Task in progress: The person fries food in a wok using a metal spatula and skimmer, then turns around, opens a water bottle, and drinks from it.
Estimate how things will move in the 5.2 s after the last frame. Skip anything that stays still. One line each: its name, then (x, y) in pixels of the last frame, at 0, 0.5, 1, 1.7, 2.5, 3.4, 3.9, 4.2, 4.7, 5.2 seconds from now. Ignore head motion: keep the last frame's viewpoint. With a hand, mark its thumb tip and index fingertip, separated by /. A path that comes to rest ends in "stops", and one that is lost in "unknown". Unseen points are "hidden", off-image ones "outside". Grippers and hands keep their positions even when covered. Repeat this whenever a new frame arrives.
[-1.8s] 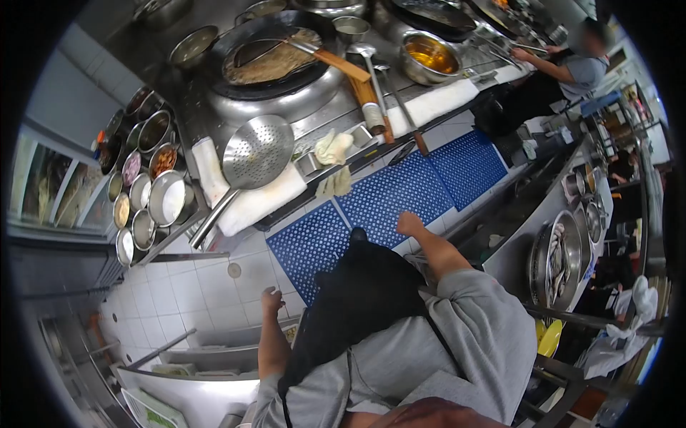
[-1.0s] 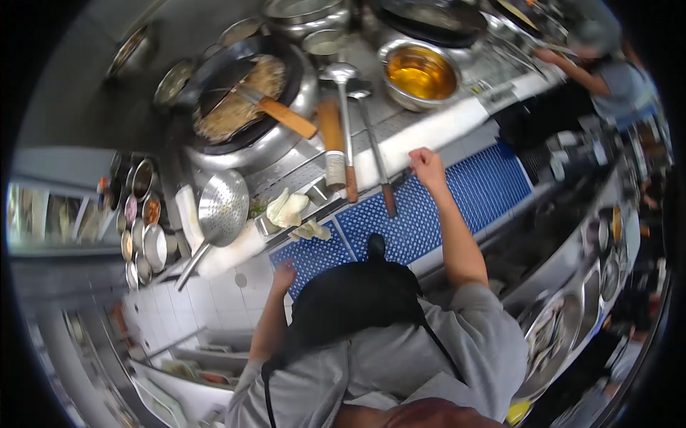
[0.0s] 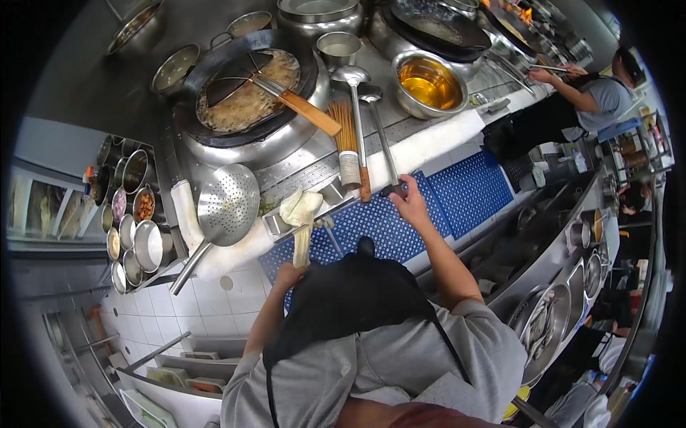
mesh skimmer with wooden handle: (263, 86) (263, 86) (263, 86) (263, 86) (255, 78) outside (307, 0) (398, 56) (453, 97) (442, 80)
lever wrapped in beige cloth: (302, 245) (297, 243) (300, 247) (312, 232) stops
left hand: (305, 269)/(296, 272) (297, 268)/(289, 267) (303, 276)/(294, 273) (284, 303)/(279, 306) (285, 271)/(283, 272) (290, 291)/(292, 294) (281, 291)/(282, 292) (280, 290)/(280, 289) (291, 275)/(292, 280) (305, 271)/(306, 275)
right hand: (394, 195)/(403, 177) (410, 188)/(415, 178) (372, 230)/(372, 233) (365, 188)/(361, 186) (316, 120)/(300, 86) (296, 27)/(300, 5) (339, 42)/(331, 40) (433, 123)/(413, 110) (492, 146)/(490, 150) (442, 116)/(443, 115)

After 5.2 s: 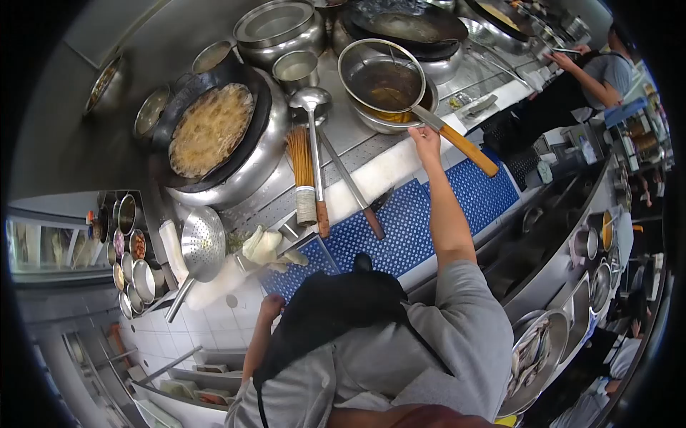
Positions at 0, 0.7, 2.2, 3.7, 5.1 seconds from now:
long metal spatula: (345, 174) (345, 174) (368, 168) (232, 121) (181, 152)
folded white cloth: (262, 246) (262, 246) (267, 243) (212, 167) (205, 176)
left hand: (282, 299)/(284, 302) (321, 231)/(328, 233) (275, 255)/(253, 230) (199, 166)/(206, 165) (196, 173)/(202, 172)
right hand: (409, 130)/(412, 127) (390, 107)/(392, 108) (393, 230)/(388, 222) (270, 176)/(264, 154) (204, 160)/(210, 161)

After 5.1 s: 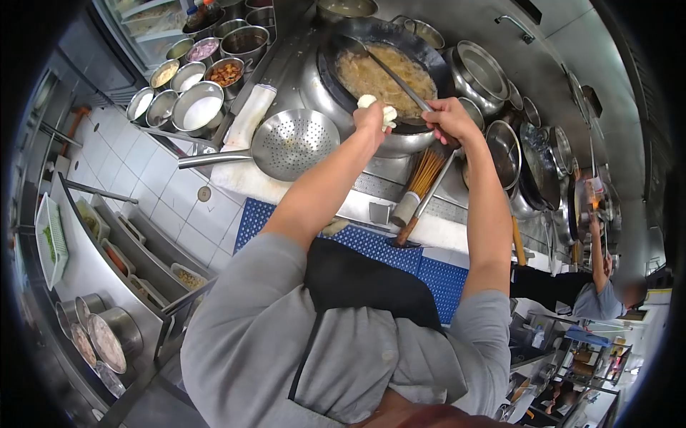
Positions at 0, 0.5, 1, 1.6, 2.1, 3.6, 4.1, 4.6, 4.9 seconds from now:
long metal spatula: (397, 78) (411, 106) (423, 109) (455, 136) (483, 147) (505, 132) (518, 117) (491, 120) (479, 138)
folded white cloth: (378, 110) (380, 111) (386, 112) (383, 113) (383, 112) (389, 114) (386, 121) (310, 158) (292, 181)
left hand: (384, 103)/(384, 106) (384, 101)/(383, 105) (389, 105)/(387, 109) (389, 105)/(384, 107) (389, 105)/(385, 107) (394, 105)/(392, 108) (390, 105)/(393, 111) (308, 137)/(322, 147) (293, 163)/(307, 172)
right hand: (425, 116)/(426, 122) (452, 146)/(444, 131) (451, 141)/(447, 147) (485, 170)/(478, 170) (507, 187)/(501, 186) (530, 150)/(516, 148) (578, 97)/(549, 105) (540, 101)/(520, 121) (504, 151)/(494, 145)

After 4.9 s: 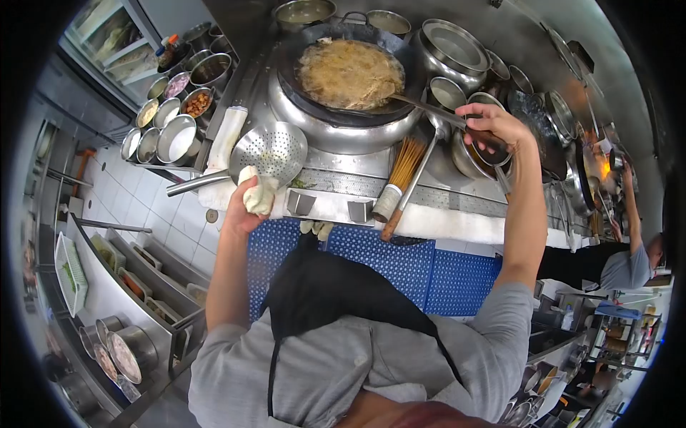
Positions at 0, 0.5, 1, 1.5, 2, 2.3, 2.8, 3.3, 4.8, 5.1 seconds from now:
long metal spatula: (439, 112) (411, 101) (409, 109) (404, 110) (412, 117) (390, 116) (386, 118) (421, 94) (427, 214) (422, 218)
folded white cloth: (256, 193) (261, 205) (275, 216) (282, 245) (259, 271) (244, 273) (237, 270) (231, 267) (212, 217) (257, 236)
left hand: (253, 176)/(270, 183) (257, 193)/(271, 195) (275, 210)/(285, 202) (287, 239)/(292, 235) (267, 275)/(266, 276) (253, 274)/(252, 274) (235, 265)/(236, 263) (237, 268)/(236, 269) (216, 221)/(208, 201) (259, 250)/(263, 231)
right hand: (469, 120)/(459, 116) (433, 122)/(427, 109) (428, 132)/(425, 116) (422, 136)/(421, 122) (429, 140)/(428, 128) (395, 141)/(400, 132) (386, 139)/(395, 129) (441, 91)/(441, 79) (406, 277)/(403, 277) (352, 320)/(351, 322)

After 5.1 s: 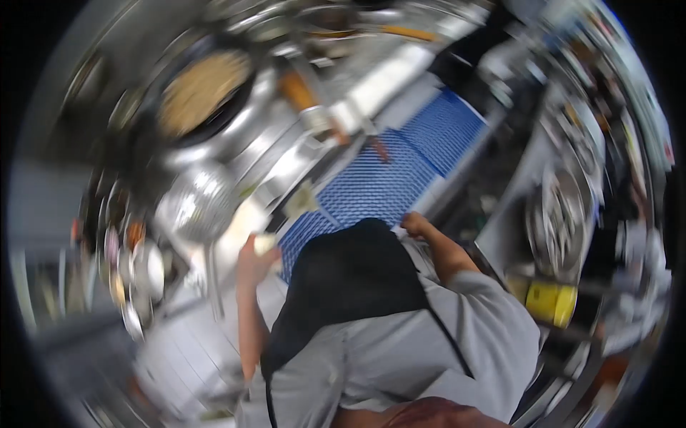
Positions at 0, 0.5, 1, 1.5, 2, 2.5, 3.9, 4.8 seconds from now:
long metal spatula: (348, 109) (348, 109) (348, 109) (348, 109) (348, 109) (348, 109) (348, 109) (324, 68)
folded white cloth: (266, 246) (331, 226) (384, 211) (321, 244) (344, 225) (323, 252) (316, 259) (261, 179)
left hand: (278, 251)/(265, 239) (309, 254)/(301, 246) (389, 218)/(381, 199) (337, 252)/(326, 251) (352, 232)/(335, 209) (331, 257)/(317, 249) (326, 262)/(310, 256) (264, 168)/(263, 164)
right hand: (402, 226)/(404, 228) (468, 206)/(471, 210) (474, 208)/(475, 217) (475, 208)/(475, 217) (468, 208)/(474, 217) (464, 210)/(472, 217) (437, 208)/(444, 207) (368, 116)/(368, 105)

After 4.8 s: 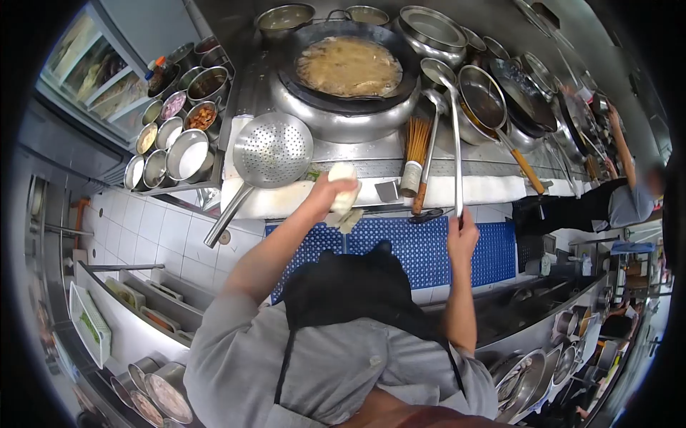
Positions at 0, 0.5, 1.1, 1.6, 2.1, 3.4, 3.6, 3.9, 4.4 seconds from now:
long metal spatula: (457, 150) (373, 82) (397, 94) (422, 104) (406, 74) (368, 77) (378, 87) (403, 99) (458, 184)
folded white cloth: (343, 186) (361, 102) (359, 98) (354, 99) (357, 96) (353, 98) (354, 97) (354, 99) (327, 186)
left hand: (354, 182)/(354, 176) (353, 83)/(367, 92) (360, 86)/(359, 92) (354, 90)/(355, 93) (358, 86)/(359, 90) (353, 88)/(355, 92) (351, 86)/(352, 90) (352, 88)/(354, 92) (325, 165)/(337, 171)
right hand: (454, 216)/(461, 207) (424, 113)/(414, 97) (458, 122)/(447, 109) (474, 143)/(466, 124) (417, 117)/(423, 107) (404, 105)/(401, 96) (421, 121)/(415, 104) (420, 151)/(423, 137) (444, 235)/(450, 230)

